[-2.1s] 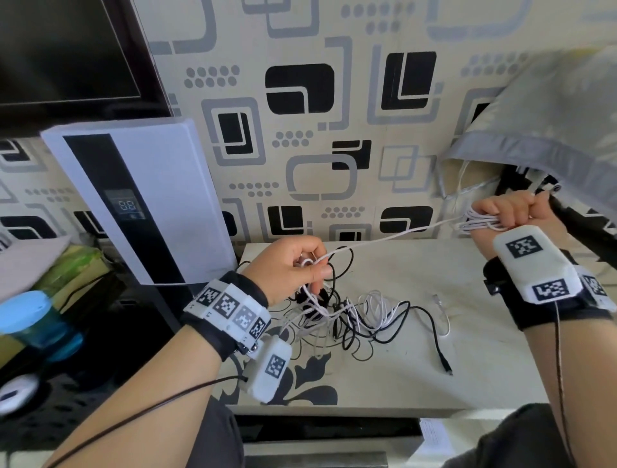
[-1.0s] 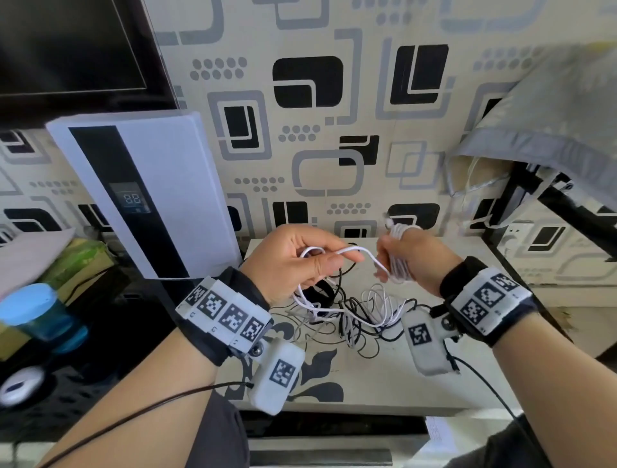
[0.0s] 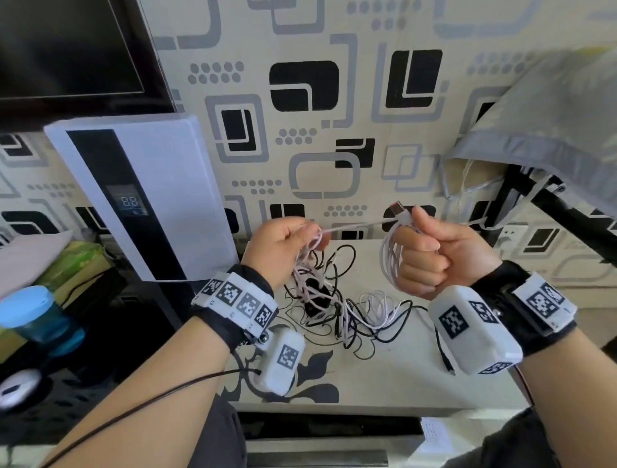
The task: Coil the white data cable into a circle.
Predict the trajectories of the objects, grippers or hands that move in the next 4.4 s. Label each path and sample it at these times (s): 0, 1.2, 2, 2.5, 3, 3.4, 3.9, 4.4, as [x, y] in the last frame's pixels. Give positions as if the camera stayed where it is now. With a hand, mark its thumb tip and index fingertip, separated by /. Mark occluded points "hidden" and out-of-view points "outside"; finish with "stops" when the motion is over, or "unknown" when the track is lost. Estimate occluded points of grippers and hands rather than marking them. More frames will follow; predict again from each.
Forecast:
white data cable: [389, 246] [374, 220] [414, 227] [410, 227] [412, 228] [380, 212] [374, 231] [389, 247]
left hand: [310, 224]/[325, 237] [309, 238]/[290, 233] [332, 244]/[341, 246] [309, 249]/[318, 253] [290, 237]/[299, 225] [263, 245]/[273, 225] [238, 245]/[242, 204] [290, 236]/[284, 229]
right hand: [403, 211]/[424, 243] [398, 205]/[411, 240] [451, 182]/[456, 214] [453, 185]/[456, 218] [454, 184]/[458, 218] [525, 196]/[521, 220] [539, 208]/[524, 228] [429, 193]/[434, 229]

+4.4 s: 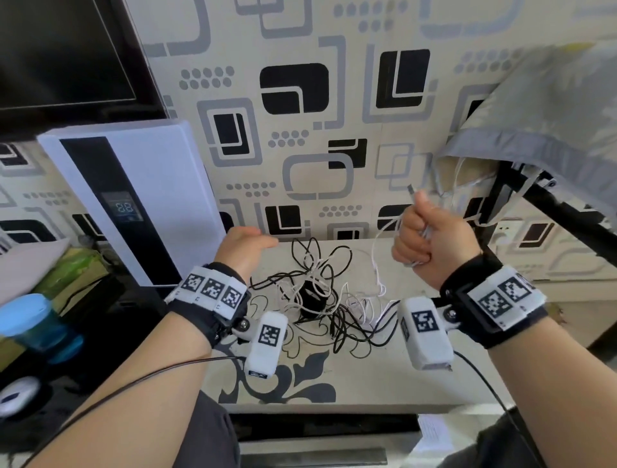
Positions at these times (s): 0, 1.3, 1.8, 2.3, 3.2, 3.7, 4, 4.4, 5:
white data cable: [380, 246] [417, 239] [365, 262] [325, 267] [391, 239] [412, 228] [438, 223] [444, 224] [397, 250]
left hand: [283, 238]/[277, 231] [361, 292]/[367, 301] [350, 299]/[375, 281] [319, 258]/[323, 259] [246, 216]/[256, 220] [268, 225]/[276, 237] [323, 261]/[319, 280] [352, 286]/[346, 308] [363, 286]/[372, 297]
right hand: [418, 191]/[424, 227] [455, 192]/[438, 208] [361, 220]/[352, 251] [314, 271]/[346, 302] [403, 204]/[415, 240] [438, 181]/[442, 214] [487, 177]/[487, 204] [497, 193]/[492, 203] [410, 199]/[396, 216]

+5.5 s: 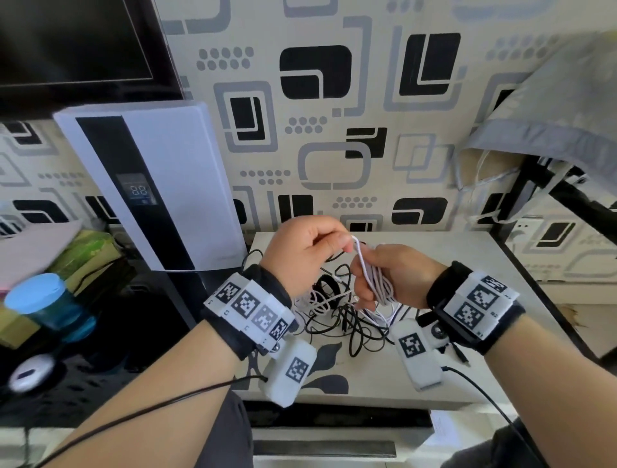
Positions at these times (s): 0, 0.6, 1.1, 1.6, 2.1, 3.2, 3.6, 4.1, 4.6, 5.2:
white data cable: [374, 278] [387, 240] [458, 216] [460, 222] [443, 228] [357, 255] [398, 248] [433, 226] [471, 227] [458, 225]
left hand: [345, 233]/[350, 250] [340, 226]/[334, 245] [331, 244]/[330, 256] [336, 244]/[338, 251] [361, 277]/[372, 279] [328, 230]/[344, 238] [338, 242]/[343, 246] [341, 246]/[342, 256] [352, 266]/[340, 285] [362, 281]/[353, 300]
right hand: [358, 246]/[358, 274] [404, 203]/[423, 233] [515, 172]/[515, 201] [519, 186]/[509, 204] [483, 193]/[466, 203] [341, 261]/[371, 290] [413, 201]/[425, 242] [483, 175]/[484, 208] [525, 197]/[528, 213] [518, 182]/[507, 203]

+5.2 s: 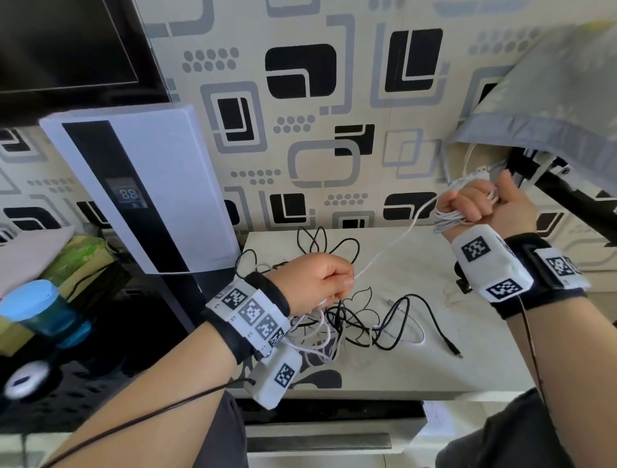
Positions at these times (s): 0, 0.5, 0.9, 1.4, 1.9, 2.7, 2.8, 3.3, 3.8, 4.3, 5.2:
white data cable: [442, 218] [463, 216] [437, 215] [376, 276] [336, 272] [362, 207] [362, 207] [406, 224] [393, 220] [418, 209] [437, 222]
left hand: [351, 276]/[342, 296] [361, 282]/[348, 299] [375, 296]/[362, 314] [350, 258]/[342, 282] [323, 227]/[321, 250] [257, 189]/[268, 198] [244, 187]/[259, 193] [285, 200]/[288, 205] [367, 285]/[346, 246] [343, 234]/[350, 227] [252, 215]/[262, 216]
right hand: [500, 174]/[489, 195] [523, 181]/[518, 195] [468, 177]/[452, 186] [355, 252]/[361, 276] [338, 252]/[361, 281] [438, 182]/[443, 206] [452, 182]/[456, 205] [439, 175]/[443, 207] [429, 159]/[434, 193] [463, 165]/[467, 192] [491, 178]/[488, 202]

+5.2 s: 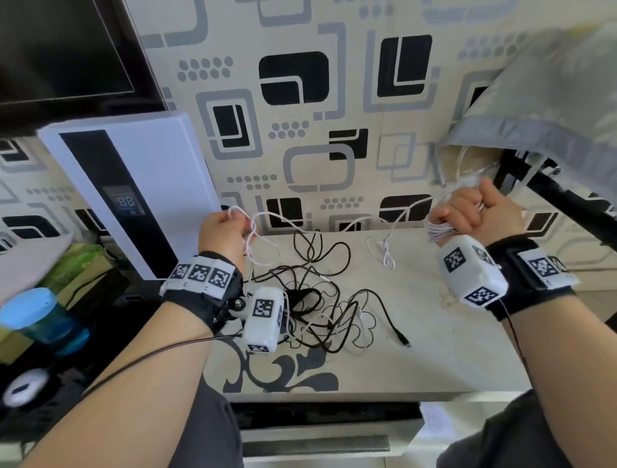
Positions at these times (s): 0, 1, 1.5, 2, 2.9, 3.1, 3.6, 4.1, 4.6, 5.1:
white data cable: [429, 225] [421, 220] [459, 209] [428, 212] [348, 278] [328, 266] [367, 253] [383, 246] [427, 219] [445, 221]
left hand: [248, 220]/[257, 221] [335, 248]/[338, 262] [319, 255]/[323, 260] [369, 306]/[359, 315] [306, 231]/[309, 239] [300, 230]/[305, 243] [296, 234]/[302, 229] [300, 235]/[306, 240] [248, 212]/[256, 214] [246, 212]/[251, 227]
right hand: [481, 180]/[478, 204] [470, 182]/[468, 201] [523, 182]/[511, 197] [473, 179]/[464, 188] [330, 245]/[338, 292] [313, 272]/[346, 300] [362, 230]/[383, 268] [394, 197]/[405, 232] [463, 166]/[467, 197] [495, 169]/[493, 197]

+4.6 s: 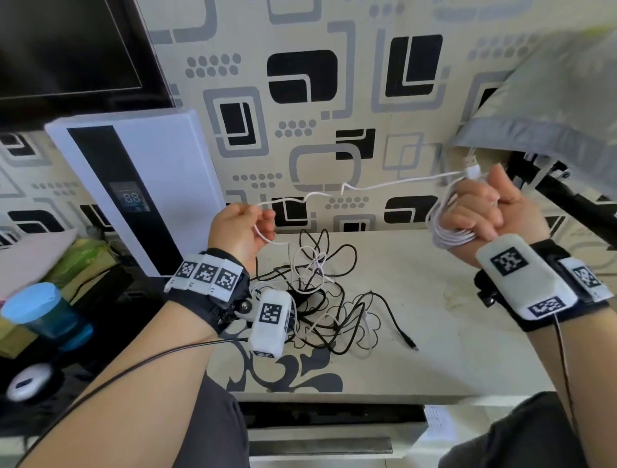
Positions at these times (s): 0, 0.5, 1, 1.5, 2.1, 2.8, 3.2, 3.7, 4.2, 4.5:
white data cable: [436, 220] [454, 223] [462, 218] [492, 207] [488, 207] [378, 258] [357, 277] [367, 261] [396, 241] [438, 224]
left hand: [255, 210]/[262, 212] [253, 211]/[257, 225] [262, 211]/[260, 238] [317, 248]/[303, 272] [367, 289]/[364, 300] [324, 228]/[342, 222] [298, 207]/[315, 209] [309, 216]/[319, 235] [326, 233]/[331, 250] [322, 240]/[326, 255]
right hand: [474, 167]/[478, 199] [506, 171]/[504, 199] [520, 169]/[515, 197] [558, 179]/[557, 196] [532, 187]/[523, 191] [382, 207]/[362, 256] [342, 241]/[349, 293] [366, 238]/[390, 259] [410, 195]/[431, 216] [471, 179]/[487, 202]

